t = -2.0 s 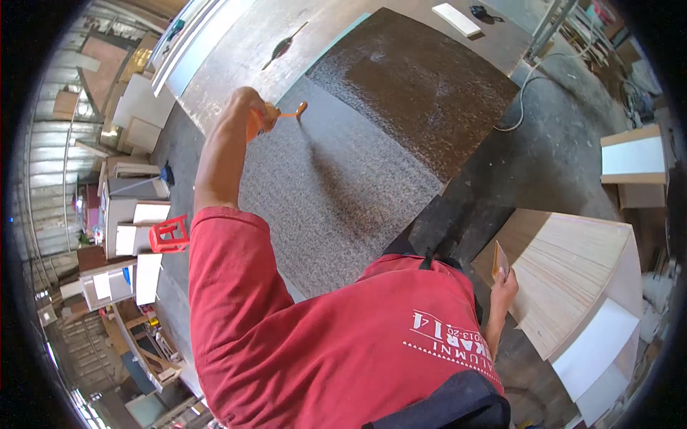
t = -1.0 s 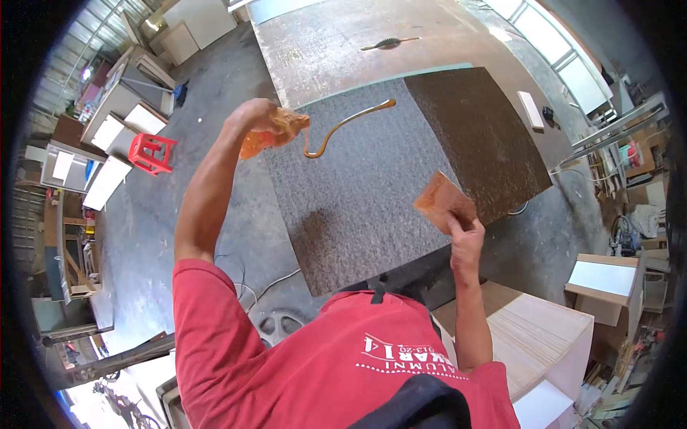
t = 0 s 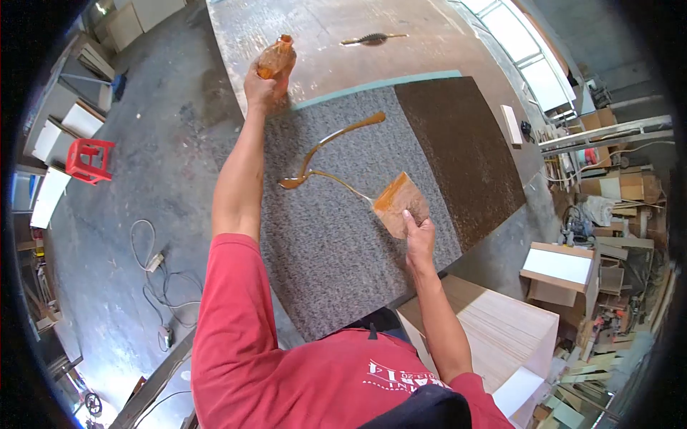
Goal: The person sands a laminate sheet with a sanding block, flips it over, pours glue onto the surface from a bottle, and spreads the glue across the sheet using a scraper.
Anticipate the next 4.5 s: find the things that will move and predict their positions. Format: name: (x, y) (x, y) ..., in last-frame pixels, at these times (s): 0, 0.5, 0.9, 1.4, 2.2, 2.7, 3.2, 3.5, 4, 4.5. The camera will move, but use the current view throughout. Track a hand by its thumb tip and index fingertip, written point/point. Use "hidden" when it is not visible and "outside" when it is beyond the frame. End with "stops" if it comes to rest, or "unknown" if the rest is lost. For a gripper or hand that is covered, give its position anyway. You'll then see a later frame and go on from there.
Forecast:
orange plastic glue bottle: (276, 60) (268, 81) stops
flat glue scraper: (400, 204) (386, 131) (379, 136) (433, 256) (409, 113) (392, 102) (397, 119) (439, 200) (455, 257) (345, 133)
left hand: (277, 69)/(262, 54) (291, 172)/(266, 153) (387, 307)/(383, 271) (380, 308)/(379, 271) (372, 277)/(349, 255) unknown
right hand: (405, 211)/(404, 205) (409, 141)/(395, 129) (393, 139)/(380, 135) (447, 261)/(435, 258) (422, 120)/(411, 110) (395, 109)/(387, 100) (412, 120)/(399, 115) (456, 202)/(443, 199) (472, 259)/(462, 253) (363, 127)/(346, 128)

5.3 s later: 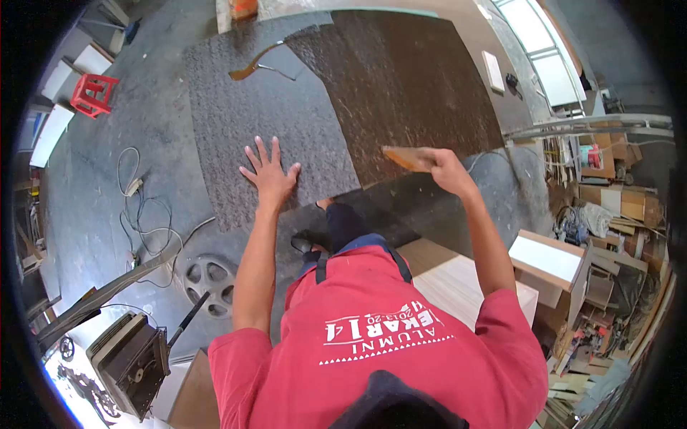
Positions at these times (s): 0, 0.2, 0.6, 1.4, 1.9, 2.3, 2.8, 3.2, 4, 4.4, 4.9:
flat glue scraper: (407, 159) (356, 52) (321, 16) (312, 27) (351, 166) (306, 105) (265, 55) (326, 173) (295, 19) (294, 23) (289, 45)
left hand: (296, 167)/(274, 139) (297, 169)/(274, 138) (299, 168)/(274, 140) (299, 167)/(274, 139) (276, 173)/(267, 145) (275, 173)/(255, 143) (276, 173)/(255, 142) (267, 178)/(258, 145) stops
right hand: (423, 168)/(409, 159) (374, 64)/(363, 51) (323, 23)/(315, 15) (328, 30)/(314, 27) (369, 175)/(350, 166) (334, 112)/(312, 103) (282, 52)/(267, 53) (346, 183)/(328, 175) (301, 25)/(292, 18) (297, 30)/(289, 22) (305, 47)/(291, 44)

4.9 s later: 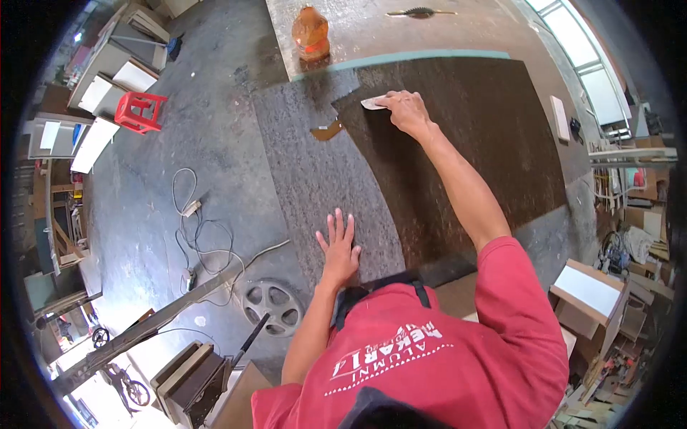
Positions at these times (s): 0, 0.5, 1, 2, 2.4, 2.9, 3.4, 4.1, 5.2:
flat glue scraper: (376, 103) (417, 272) (423, 94) (433, 57) (393, 62) (334, 139) (398, 276) (343, 87) (339, 132)
right hand: (393, 107)/(378, 101) (436, 279)/(422, 271) (440, 106)/(424, 92) (443, 65)/(439, 59) (400, 67)/(401, 64) (354, 139)/(341, 136) (413, 285)/(401, 279) (354, 93)/(341, 85) (361, 137)/(342, 131)

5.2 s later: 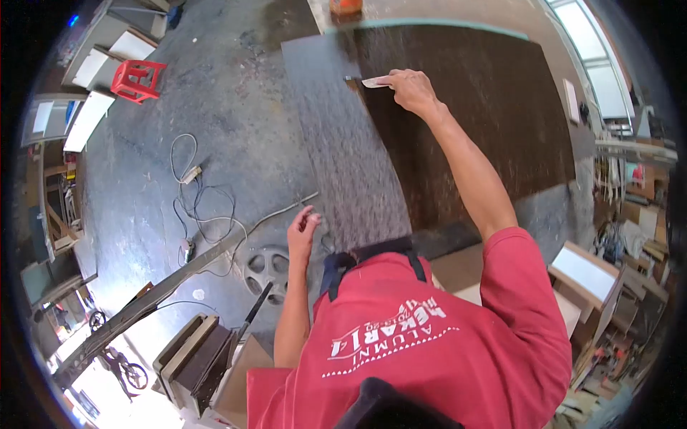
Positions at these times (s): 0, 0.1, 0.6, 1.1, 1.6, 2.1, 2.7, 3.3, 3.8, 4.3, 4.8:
flat glue scraper: (376, 82) (384, 117) (411, 248) (346, 48) (343, 42) (349, 83) (396, 262) (359, 38) (358, 39) (375, 37) (371, 48)
left hand: (314, 217)/(312, 206) (307, 235)/(306, 226) (297, 305)/(298, 307) (294, 260)/(299, 260) (302, 286)/(306, 287) (299, 268)/(303, 268) (293, 293)/(295, 294) (293, 273)/(297, 274) (302, 275)/(306, 276) (299, 273)/(303, 274) (304, 265)/(308, 266)
right hand: (398, 88)/(379, 81) (407, 123)/(387, 117) (429, 257)/(416, 249) (357, 53)/(344, 44) (348, 49)/(336, 40) (369, 87)/(351, 84) (420, 263)/(405, 254) (374, 43)/(361, 35) (365, 47)/(352, 37) (386, 46)/(372, 36) (389, 57)/(374, 47)

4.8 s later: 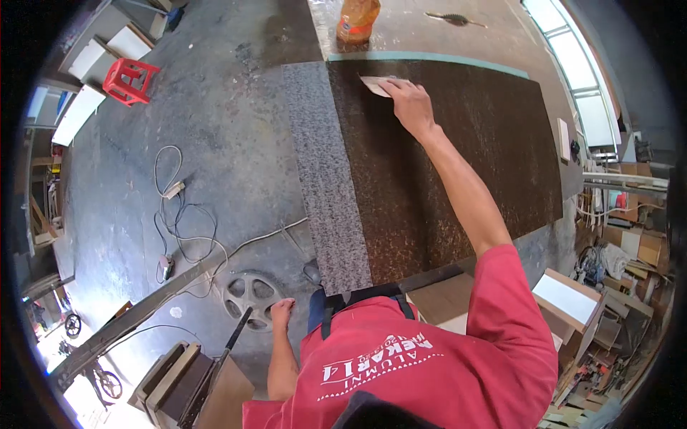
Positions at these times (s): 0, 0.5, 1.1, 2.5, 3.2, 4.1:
flat glue scraper: (378, 85) (346, 70) (348, 167) (352, 190) (326, 68) (279, 32)
left hand: (290, 300)/(294, 301) (291, 303)/(294, 303) (282, 317)/(286, 316) (232, 288)/(234, 286) (196, 192)/(199, 195) (225, 59)/(227, 64)
right hand: (396, 96)/(381, 84) (357, 80)/(357, 76) (370, 174)/(360, 168) (357, 195)/(363, 185) (324, 79)/(327, 74) (272, 49)/(280, 38)

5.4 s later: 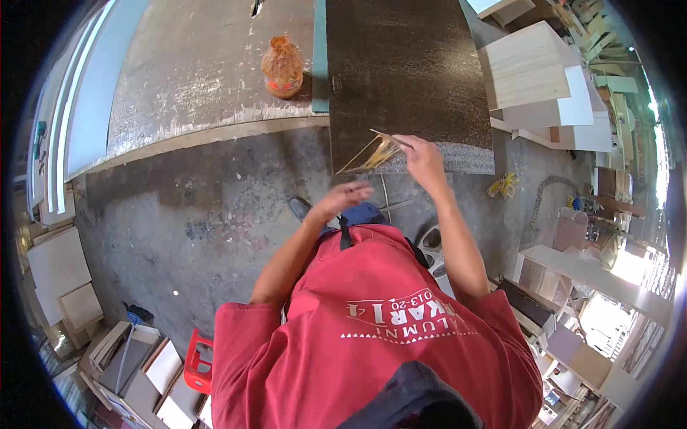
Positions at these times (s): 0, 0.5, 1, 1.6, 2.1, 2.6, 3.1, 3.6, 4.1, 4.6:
flat glue scraper: (390, 139) (389, 131) (381, 124) (419, 119) (394, 127) (436, 127) (420, 119) (393, 117) (358, 112) (319, 171)
left hand: (362, 192)/(366, 181) (384, 169)/(391, 173) (343, 142)/(353, 143) (315, 128)/(327, 126) (312, 129)/(321, 127) (315, 125)/(323, 122) (314, 127)/(319, 124) (315, 129)/(320, 126) (307, 129)/(312, 125) (261, 182)/(266, 179)
right hand: (405, 146)/(397, 137) (407, 141)/(396, 129) (394, 133)/(383, 124) (429, 134)/(422, 119) (408, 140)/(400, 130) (442, 141)/(438, 128) (427, 135)/(423, 122) (396, 135)/(393, 118) (365, 121)/(365, 122) (331, 171)/(332, 167)

